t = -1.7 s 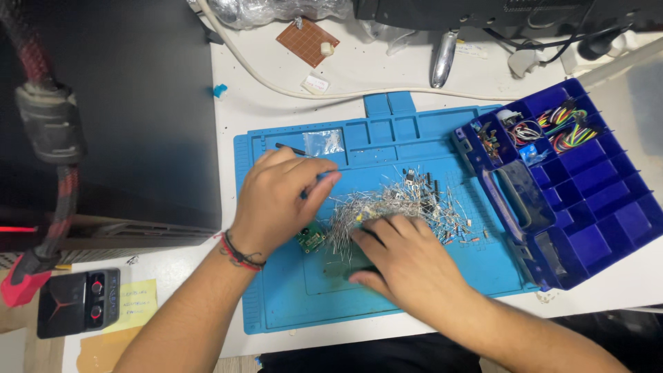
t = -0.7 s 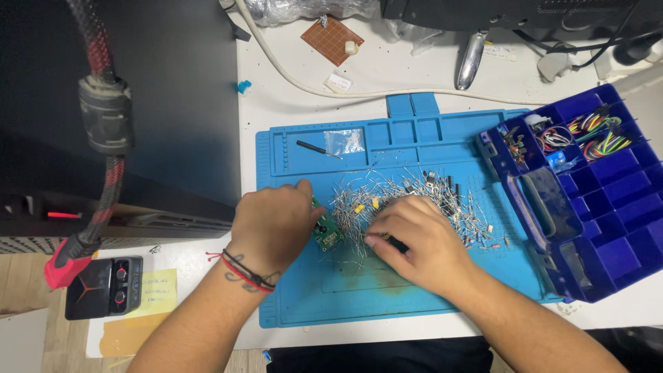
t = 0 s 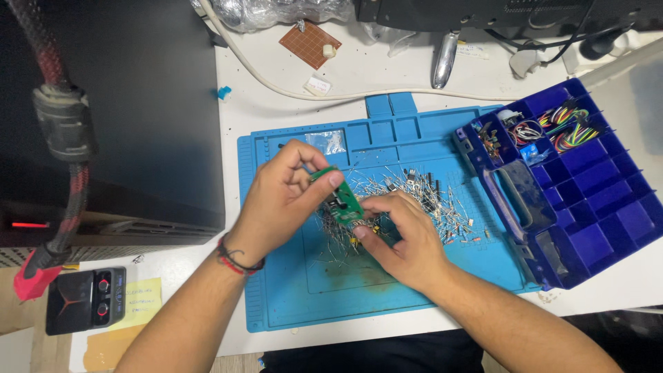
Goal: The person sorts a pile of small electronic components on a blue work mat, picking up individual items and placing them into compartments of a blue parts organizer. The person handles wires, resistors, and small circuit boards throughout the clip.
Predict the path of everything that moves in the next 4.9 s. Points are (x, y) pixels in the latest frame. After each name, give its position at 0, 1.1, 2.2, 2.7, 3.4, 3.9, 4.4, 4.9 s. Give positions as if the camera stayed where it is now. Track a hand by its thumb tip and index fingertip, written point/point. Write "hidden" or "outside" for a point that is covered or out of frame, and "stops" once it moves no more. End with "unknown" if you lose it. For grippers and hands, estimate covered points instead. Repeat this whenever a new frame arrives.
green circuit board: (340, 197) (361, 203) (553, 93) (551, 101) (549, 94) stops
small dark green circuit board: (381, 225) (379, 203) (558, 90) hidden hidden hidden hidden hidden
bunch of yellow capacitors with wire leads: hidden hidden (361, 205) (361, 205) (361, 205) (358, 203) (379, 207) (378, 201)
left hand: (333, 179)/(322, 171) (371, 208)/(373, 196) (362, 206)/(353, 203) (356, 197)/(348, 196) (357, 201)/(341, 206) (352, 225)/(359, 218) (363, 208)/(370, 199) (363, 210)/(370, 195)
right hand: (358, 227)/(362, 205) (384, 208)/(386, 202) (586, 89)/(578, 80) (603, 108)/(558, 90) (385, 208)/(382, 188) (392, 214)/(387, 208) (381, 216)/(377, 201) (396, 199)/(393, 195)

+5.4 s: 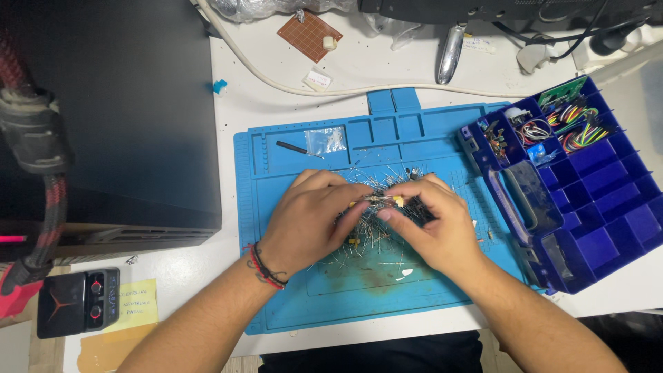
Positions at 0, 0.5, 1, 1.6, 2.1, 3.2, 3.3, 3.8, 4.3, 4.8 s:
bunch of yellow capacitors with wire leads: (385, 200) (385, 201) (381, 203) (374, 195) (359, 180) (381, 196) (381, 196) (379, 197) (355, 179) (384, 206)
left hand: (362, 204)/(370, 193) (363, 204)/(373, 197) (370, 211)/(374, 202) (366, 203)/(370, 200) (358, 188)/(363, 194) (366, 208)/(374, 201) (366, 208)/(374, 201) (366, 206)/(368, 196) (349, 191)/(352, 186) (372, 206)/(380, 201)
right hand: (383, 210)/(385, 192) (380, 211)/(384, 209) (380, 213)/(383, 209) (376, 214)/(373, 208) (386, 202)/(385, 185) (421, 189)/(423, 189) (417, 187)/(419, 185) (398, 197)/(396, 199) (426, 191)/(419, 191) (380, 212)/(384, 187)

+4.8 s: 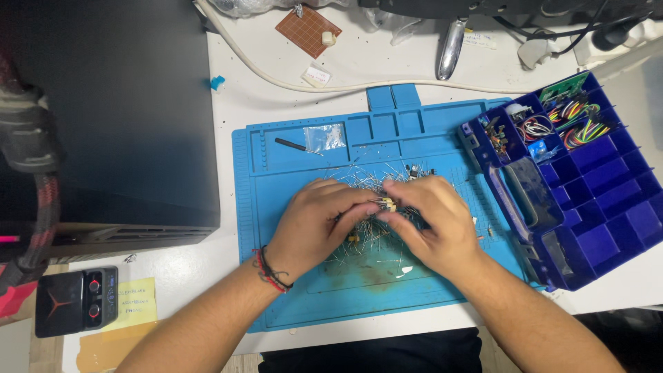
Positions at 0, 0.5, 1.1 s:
right hand: (381, 210)/(385, 185) (388, 204)/(388, 195) (384, 211)/(383, 198)

